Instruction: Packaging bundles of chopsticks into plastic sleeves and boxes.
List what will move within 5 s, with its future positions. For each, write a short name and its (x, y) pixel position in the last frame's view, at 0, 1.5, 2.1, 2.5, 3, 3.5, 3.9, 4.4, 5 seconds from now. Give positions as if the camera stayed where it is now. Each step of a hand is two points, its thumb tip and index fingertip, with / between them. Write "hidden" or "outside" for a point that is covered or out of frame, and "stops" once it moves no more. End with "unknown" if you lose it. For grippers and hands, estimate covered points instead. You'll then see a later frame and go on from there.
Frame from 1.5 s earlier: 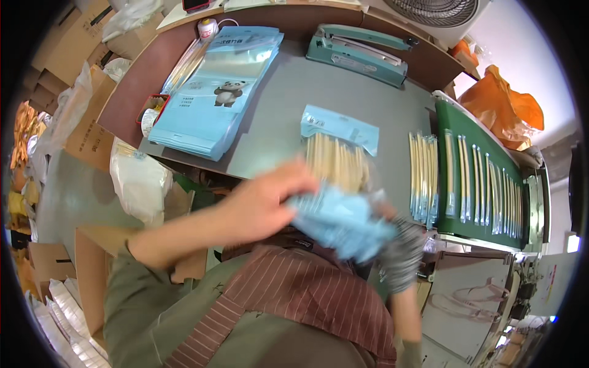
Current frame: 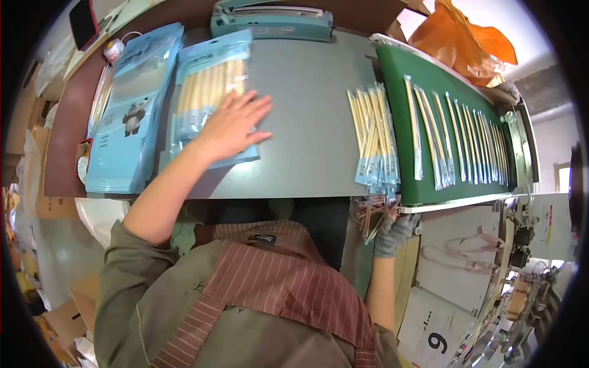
blue panda bag filled with chopsticks: (214, 99) (226, 82) stops
bundle of wrapped chopsticks: (375, 136) (288, 98) (290, 101) (290, 99) (288, 99) (293, 99) stops
chopsticks in loose blue wrappers: hidden hidden hidden hidden hidden (503, 147) (494, 132) (480, 150) (327, 102)
left hand: (270, 138)/(271, 110) (280, 92)/(274, 69) (276, 87)/(273, 67) (278, 93)/(274, 69) (279, 101)/(279, 73) (281, 107)/(285, 79) (288, 111)/(287, 80) (472, 151)/(496, 101) (386, 100)/(389, 113)
right hand: (391, 206)/(402, 198) (305, 137)/(320, 117) (312, 137)/(315, 132) (302, 137)/(304, 138) (446, 196)/(445, 193) (499, 187)/(505, 187) (495, 164)/(499, 160) (490, 150)/(485, 138) (363, 179)/(352, 178)

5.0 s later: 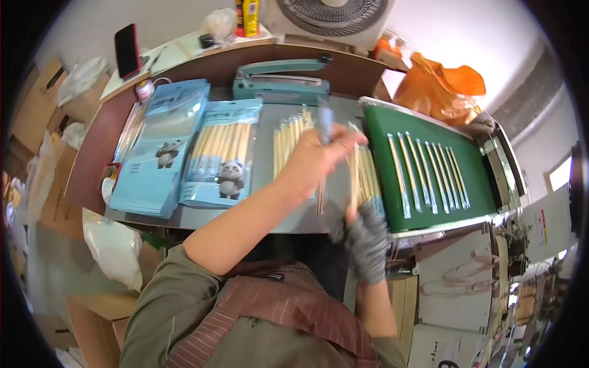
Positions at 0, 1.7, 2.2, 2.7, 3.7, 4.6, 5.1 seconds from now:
small pile of wrapped chopsticks: (368, 175) (368, 175) (368, 175) (368, 175) (368, 175) (371, 178) (346, 175)
chopsticks in loose blue wrappers: (324, 152) (346, 198) (402, 253) (404, 124) (129, 129) hidden hidden
bare bamboo chopsticks: (354, 179) (349, 274) (495, 304) hidden hidden hidden hidden
wrapped pair of chopsticks: hidden hidden hidden hidden hidden (113, 129) (279, 133)
left hand: (363, 147)/(367, 157) (363, 229)/(354, 238) (412, 248)/(399, 252) (425, 128)/(421, 124) (131, 131)/(130, 132) (117, 132)/(112, 140) (285, 143)/(281, 140)
right hand: (353, 209)/(345, 210) (321, 268)/(315, 255) (506, 309)/(504, 308) (474, 344)/(473, 352) (375, 237)/(372, 229) (363, 183)/(382, 172) (356, 174)/(380, 169)

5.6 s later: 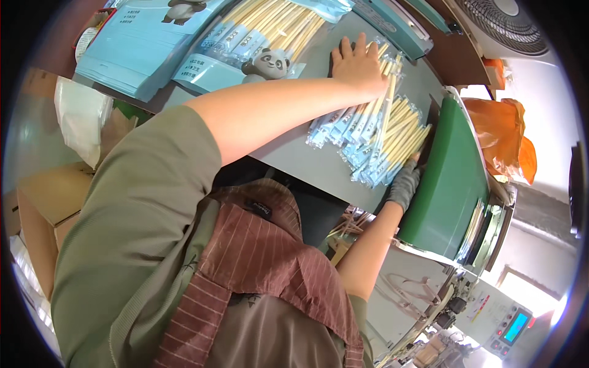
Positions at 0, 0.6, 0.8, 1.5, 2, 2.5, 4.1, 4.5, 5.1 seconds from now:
blue panda plastic bag: (152, 32) (152, 32) (152, 32) (152, 32) outside outside (350, 98) (328, 160) outside
bundle of wrapped chopsticks: (359, 110) (373, 123) (467, 105) (311, 196) (283, 187) (285, 195) (319, 153) (324, 173) outside
left hand: (386, 75)/(371, 41) (399, 111)/(387, 53) (438, 143)/(472, 40) (320, 202)/(310, 180) (132, 34)/(157, 14) (150, 32)/(142, 27) (291, 131)/(308, 114) (257, 190)/(290, 187) unknown
right hand: (418, 151)/(430, 160) (411, 96)/(394, 87) (459, 122)/(468, 100) (365, 150)/(347, 140) (339, 128)/(318, 123) (350, 138)/(327, 130) (354, 167)/(371, 155) (367, 240)/(373, 222) unknown

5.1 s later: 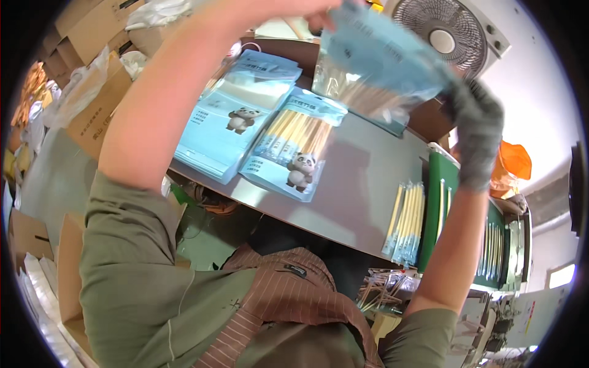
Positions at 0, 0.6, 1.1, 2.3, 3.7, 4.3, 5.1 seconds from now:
blue panda bag filled with chopsticks: (296, 143) (296, 143) (301, 220) (121, 285) hidden hidden hidden
blue panda plastic bag: (377, 69) (310, 141) (321, 210) (116, 274) hidden hidden hidden
bundle of wrapped chopsticks: (373, 83) (312, 133) (321, 209) (116, 273) hidden hidden hidden
bundle of wrapped chopsticks: (405, 223) (405, 223) (405, 223) (405, 223) (405, 223) (372, 182) (365, 173)
left hand: (333, 14)/(349, 17) (289, 147)/(288, 133) (321, 194)/(297, 168) (115, 276)/(121, 272) (328, 224)/(327, 198) (364, 182)/(359, 149) (361, 180)/(371, 160)
right hand: (446, 81)/(440, 73) (334, 143)/(331, 144) (340, 224)/(343, 212) (122, 201)/(128, 178) (397, 278)/(412, 270) (364, 232)/(375, 212) (488, 259)/(492, 260)

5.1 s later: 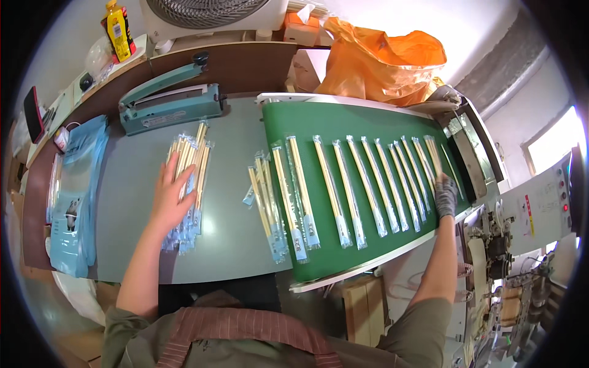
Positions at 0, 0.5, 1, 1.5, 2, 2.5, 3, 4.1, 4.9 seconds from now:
bundle of wrapped chopsticks: (187, 189) (208, 197) (177, 224) (180, 185) (174, 197) (173, 194) (143, 140) (178, 289) (172, 289)
single bamboo chopstick: (452, 170) (452, 170) (452, 170) (452, 170) (402, 162) hidden hidden hidden hidden
left hand: (193, 195)/(191, 167) (205, 186)/(192, 161) (166, 219)/(154, 191) (176, 176)/(155, 143) (159, 184)/(136, 162) (146, 168)/(142, 167) (123, 219)/(86, 136) (143, 290)/(162, 277) (68, 236)/(68, 221)
right hand: (436, 180)/(443, 177) (232, 204)/(257, 179) (164, 215)/(185, 192) (322, 119)/(325, 106) (405, 171)/(406, 160) (173, 167)/(189, 155) (101, 202)/(128, 136) (132, 255)/(132, 247) (132, 251)/(138, 250)

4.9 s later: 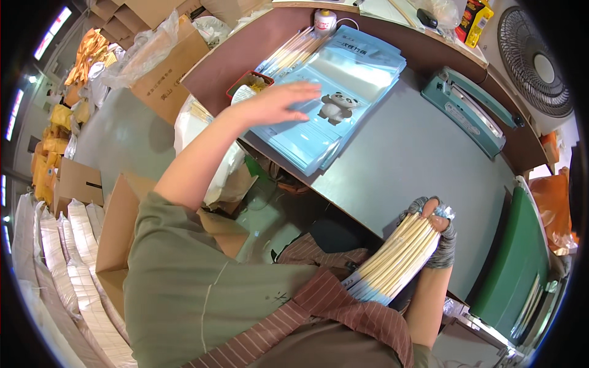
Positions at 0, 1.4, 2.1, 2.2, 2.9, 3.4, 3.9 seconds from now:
bundle of wrapped chopsticks: (396, 258) (401, 283) (413, 285) (411, 282) (390, 249) (385, 241) (393, 238)
blue panda plastic bag: (331, 97) (325, 92) (385, 138) (394, 145) (430, 147) (403, 168) (415, 194)
blue panda plastic bag: hidden hidden hidden (369, 109) (388, 120) (405, 131) (401, 139)
left hand: (304, 114)/(318, 102) (310, 85)/(313, 104) (401, 180)/(393, 175) (401, 176)/(399, 185) (408, 227)/(426, 223) (363, 230)/(375, 223) (370, 229)/(371, 221)
right hand: (438, 219)/(427, 216) (445, 251)/(435, 244) (440, 253)/(434, 244) (440, 249)/(433, 240) (421, 224)/(417, 203) (389, 254)/(408, 240) (398, 265)/(414, 251)

